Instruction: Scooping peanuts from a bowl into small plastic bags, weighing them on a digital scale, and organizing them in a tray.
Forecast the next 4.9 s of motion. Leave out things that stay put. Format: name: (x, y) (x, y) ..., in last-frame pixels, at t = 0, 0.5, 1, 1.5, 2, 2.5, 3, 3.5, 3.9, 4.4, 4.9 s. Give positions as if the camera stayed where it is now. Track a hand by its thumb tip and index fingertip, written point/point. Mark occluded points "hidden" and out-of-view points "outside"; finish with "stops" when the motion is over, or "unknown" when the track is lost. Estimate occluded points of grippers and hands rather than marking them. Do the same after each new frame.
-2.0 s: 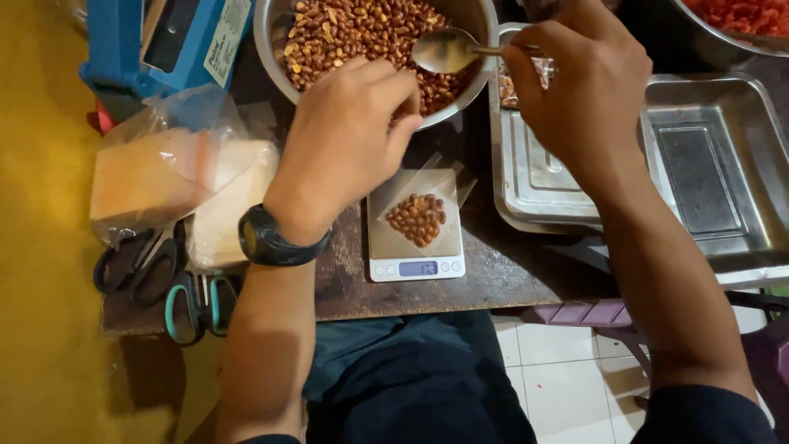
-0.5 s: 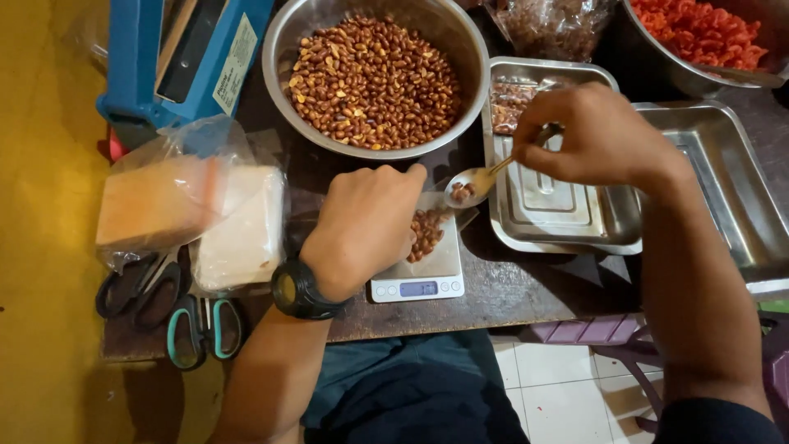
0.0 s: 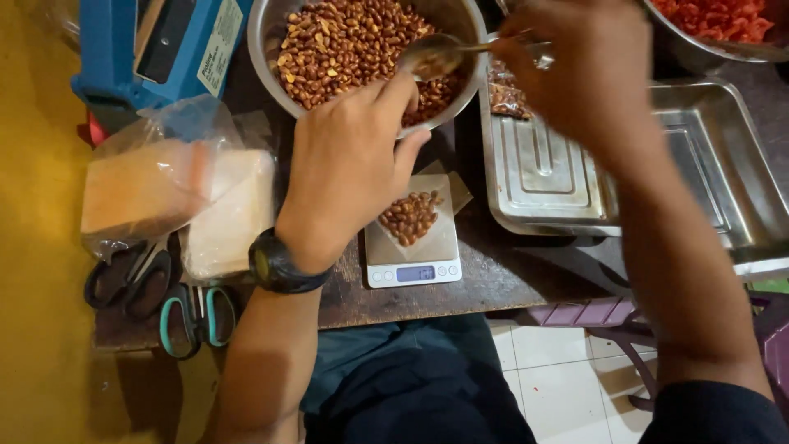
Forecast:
metal spoon: (466, 51) (518, 88) (417, 87) (403, 46) stops
small clear bag of peanuts: (413, 213) (413, 213) (413, 213) (410, 214) (419, 166) (431, 161) (427, 151) (508, 126) (517, 82) (555, 115) (534, 158)
left hand: (424, 134)/(410, 92) (425, 131)/(404, 112) (410, 120)/(392, 99) (430, 119)/(418, 104) (394, 109)/(418, 95) (433, 153)/(458, 96) (461, 184)/(465, 124) (437, 86)/(419, 47) (446, 89)/(438, 84) (443, 86)/(446, 86) (558, 160)/(524, 96)
right hand: (494, 38)/(500, 36) (563, 68)/(562, 64) (463, 70)/(438, 71) (443, 185)/(456, 164) (441, 157)/(449, 159) (437, 175)/(446, 133) (457, 162)/(464, 153) (549, 109)/(545, 121) (543, 71)/(549, 71) (533, 95)/(538, 107) (520, 177)/(516, 172)

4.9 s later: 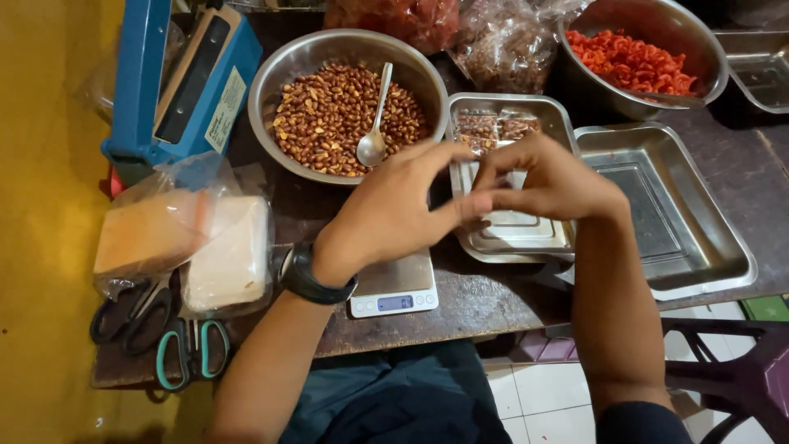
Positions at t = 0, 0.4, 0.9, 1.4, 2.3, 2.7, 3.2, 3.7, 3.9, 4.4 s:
small clear bag of peanuts: (475, 197) (456, 167) (449, 144) (436, 137) (443, 160) (443, 157) (474, 187) (567, 128) (528, 150) (519, 153)
left hand: (495, 198)/(474, 149) (451, 153)/(441, 153) (447, 148)/(437, 151) (426, 147)/(408, 96) (459, 196)/(453, 137) (443, 153)/(435, 135) (482, 192)/(472, 180) (485, 226)/(489, 193) (492, 247)/(498, 213) (501, 240)/(494, 203)
right hand: (476, 214)/(474, 211) (454, 170)/(456, 138) (452, 144)/(449, 137) (454, 144)/(462, 127) (463, 164)/(455, 130) (448, 165)/(447, 157) (480, 194)/(482, 173) (585, 132)/(587, 114) (535, 145)/(533, 132) (524, 167)/(526, 152)

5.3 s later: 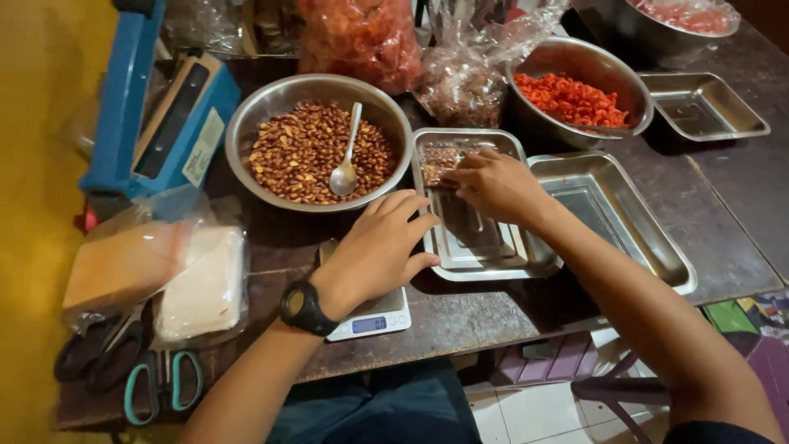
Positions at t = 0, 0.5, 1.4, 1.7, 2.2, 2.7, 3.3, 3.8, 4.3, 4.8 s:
metal spoon: (349, 150) (349, 150) (349, 150) (349, 150) (349, 150) (349, 150) (349, 150) (347, 170) (354, 165) (385, 118)
small clear bag of peanuts: (456, 180) (476, 179) stops
small clear bag of peanuts: hidden hidden (144, 281) (147, 275) (146, 270) (139, 267) (248, 195) (312, 141) (310, 135) (316, 141)
left hand: (438, 263)/(433, 221) (252, 288)/(244, 280) (134, 314)/(95, 297) (136, 315)/(99, 298) (142, 282)/(102, 266) (142, 271)/(112, 251) (259, 209)/(239, 169) (303, 139)/(307, 130) (295, 145)/(287, 139) (290, 150)/(292, 140)
right hand: (457, 194)/(447, 176) (333, 247)/(330, 242) (159, 272)/(160, 265) (177, 261)/(188, 260) (168, 255)/(179, 250) (177, 255)/(180, 249) (272, 181)/(276, 179) (351, 149)/(353, 144) (364, 161)/(367, 162) (394, 116)/(382, 117)

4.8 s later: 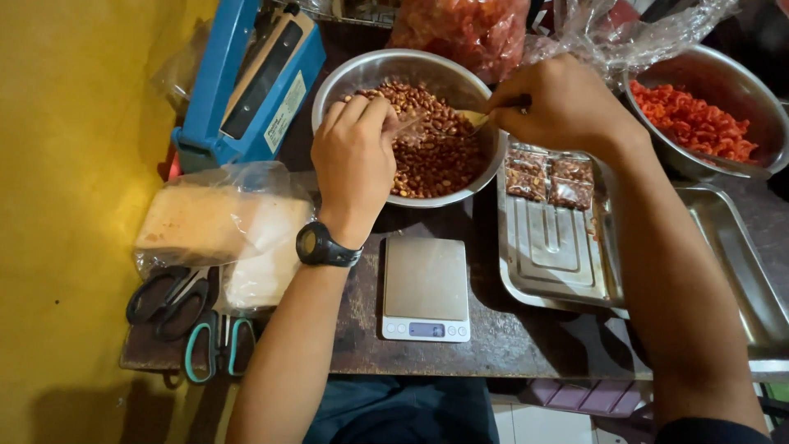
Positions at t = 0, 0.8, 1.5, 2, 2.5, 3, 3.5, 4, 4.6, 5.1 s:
metal spoon: (491, 113) (466, 123) (447, 115) (468, 65) (452, 152) (450, 112) (449, 151) (484, 93) (444, 136) (463, 166)
small clear bag of peanuts: (413, 127) (423, 129) (416, 127) (406, 128) (401, 128) (410, 136) (389, 126) (394, 126) (392, 134) (437, 140)
left hand: (382, 133)/(389, 123) (400, 136)/(402, 130) (398, 153)/(414, 96) (435, 150)/(425, 117) (410, 143)/(403, 98) (409, 163)/(411, 104) (406, 136)/(397, 94) (413, 144)/(407, 105) (409, 125)/(404, 103) (468, 164)/(453, 115)
right hand: (502, 113)/(486, 111) (479, 116)/(465, 119) (446, 98)/(465, 111) (489, 51)/(486, 68) (464, 147)/(447, 153) (458, 94)/(463, 113) (458, 134)/(477, 153) (516, 79)/(512, 100) (472, 114)/(475, 130) (470, 122)/(473, 117)

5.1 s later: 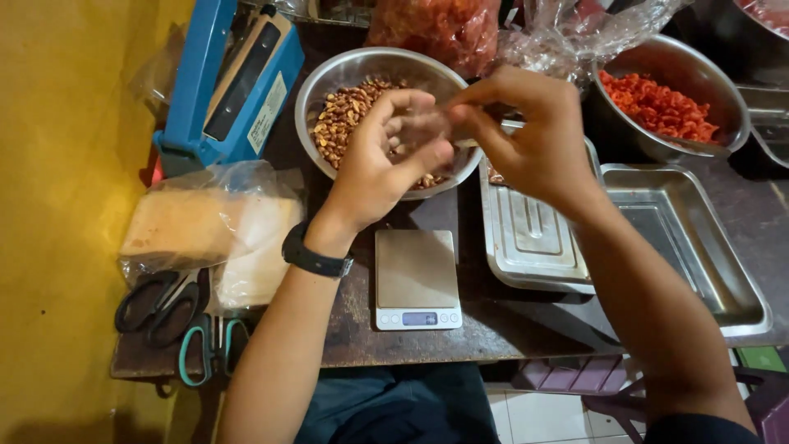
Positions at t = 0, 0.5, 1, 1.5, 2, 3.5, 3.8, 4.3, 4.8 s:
metal spoon: (456, 143) (456, 143) (456, 143) (456, 143) (425, 140) (443, 146) (459, 144) (512, 189) (492, 215)
small clear bag of peanuts: (419, 128) (425, 250) (419, 256) (417, 261) (417, 261) (417, 261) (417, 261) (419, 261) (433, 254)
left hand: (450, 150)/(433, 105) (431, 157)/(431, 140) (438, 175)/(436, 153) (409, 149)/(402, 145) (388, 138)/(381, 132) (388, 140)/(383, 134) (388, 139)/(385, 134) (428, 223)/(423, 223) (394, 239)/(428, 186)
right hand: (450, 111)/(452, 105) (451, 223)/(450, 222) (445, 220)/(450, 212) (460, 127)/(463, 125) (463, 130)/(460, 139) (458, 125)/(460, 133) (467, 128)/(468, 134) (526, 171)/(539, 188) (486, 201)/(519, 209)

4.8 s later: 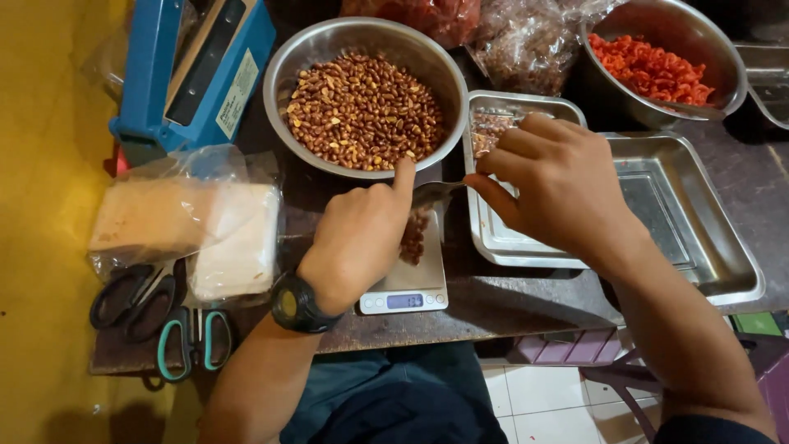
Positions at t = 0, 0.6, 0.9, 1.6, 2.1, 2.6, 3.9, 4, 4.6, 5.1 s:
metal spoon: (459, 185) (478, 181) (484, 119) (421, 121) (407, 129) (420, 128) stops
left hand: (372, 219)/(404, 162) (370, 219)/(390, 215) (420, 182)/(412, 159) (378, 125)/(370, 118) (385, 134)/(384, 121) (398, 122)/(397, 119) (417, 153)/(408, 157) stops
right hand: (462, 173)/(497, 180) (491, 166)/(500, 172) (517, 115)/(517, 114) (448, 112)/(443, 112) (454, 115)/(447, 115) (421, 215)/(433, 212) (423, 203)/(430, 196) (428, 199)/(434, 183) (443, 183)/(446, 178) (444, 180)/(449, 175)

